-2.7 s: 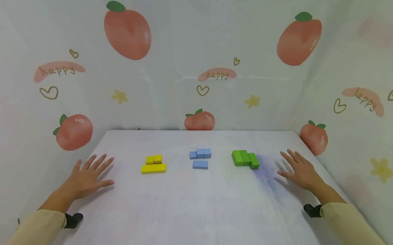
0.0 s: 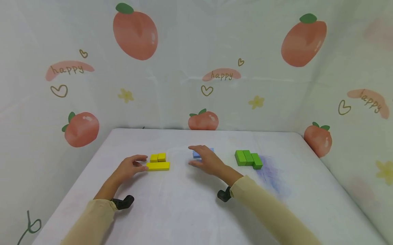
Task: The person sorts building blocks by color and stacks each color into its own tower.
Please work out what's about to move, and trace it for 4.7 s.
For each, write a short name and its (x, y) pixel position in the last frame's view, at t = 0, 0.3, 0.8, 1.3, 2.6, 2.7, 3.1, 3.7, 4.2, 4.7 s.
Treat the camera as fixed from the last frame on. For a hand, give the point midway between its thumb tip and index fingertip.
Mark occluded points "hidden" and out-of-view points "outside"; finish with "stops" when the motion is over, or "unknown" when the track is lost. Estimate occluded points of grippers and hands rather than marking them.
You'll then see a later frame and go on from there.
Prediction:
right hand: (187, 156) (182, 160) (173, 164) (166, 165) (165, 164) (165, 163) (161, 158) (156, 157) stops

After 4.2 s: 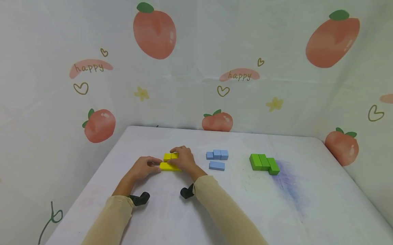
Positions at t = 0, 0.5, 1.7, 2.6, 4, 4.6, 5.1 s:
yellow cube: (168, 157) (168, 155) (178, 161) (170, 162) (166, 163) stops
right hand: (167, 157) (166, 156) (177, 162) (170, 163) (168, 160) (174, 156) (172, 157)

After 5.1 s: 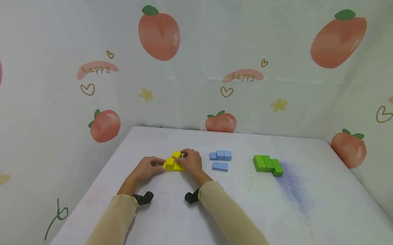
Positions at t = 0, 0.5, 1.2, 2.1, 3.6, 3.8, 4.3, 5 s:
left hand: (162, 167) (162, 166) (161, 166) (162, 166) (165, 151) (174, 152) (194, 158) (207, 165)
right hand: (176, 157) (178, 156) (181, 162) (178, 163) (208, 164) (212, 165) (219, 166) (224, 167)

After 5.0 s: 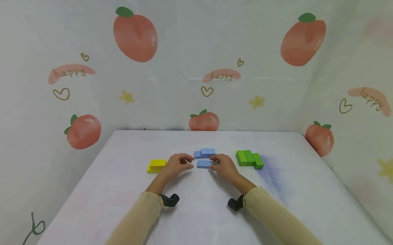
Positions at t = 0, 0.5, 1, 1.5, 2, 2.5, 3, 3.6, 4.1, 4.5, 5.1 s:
light blue cube: (204, 153) (204, 153) (204, 153) (204, 153) (204, 153) (204, 153) (204, 152) (207, 148) (208, 157) (205, 160) (205, 162)
right hand: (208, 164) (209, 164) (209, 165) (210, 164) (210, 153) (205, 152) (204, 152) (206, 149) (207, 157) stops

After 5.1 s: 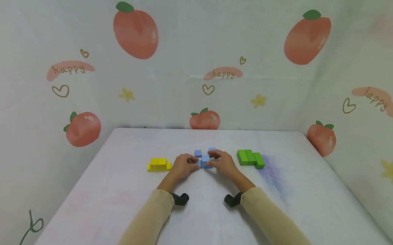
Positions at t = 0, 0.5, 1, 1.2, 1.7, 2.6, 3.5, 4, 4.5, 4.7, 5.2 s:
light blue cube: (212, 150) (212, 150) (212, 151) (212, 152) (211, 150) (208, 153) (206, 155) stops
right hand: (205, 158) (212, 151) (213, 151) (213, 151) (212, 150) (208, 152) (206, 156) (209, 148) (207, 151) (205, 152) (203, 154)

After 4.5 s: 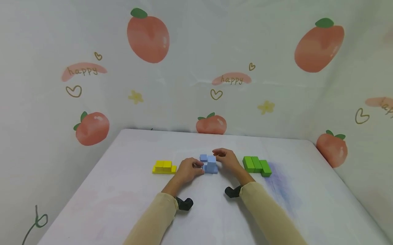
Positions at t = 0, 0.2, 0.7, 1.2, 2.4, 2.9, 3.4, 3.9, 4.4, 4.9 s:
small flat light blue square block: (203, 158) (203, 158) (204, 158) (205, 157) (215, 150) (213, 155) stops
left hand: (202, 169) (202, 169) (202, 169) (202, 169) (202, 169) (202, 169) (202, 169) (202, 169) (200, 172) (208, 181)
right hand: (212, 155) (210, 156) (208, 158) (210, 157) (216, 150) (214, 156) (213, 157) (217, 157) (230, 164) (246, 165)

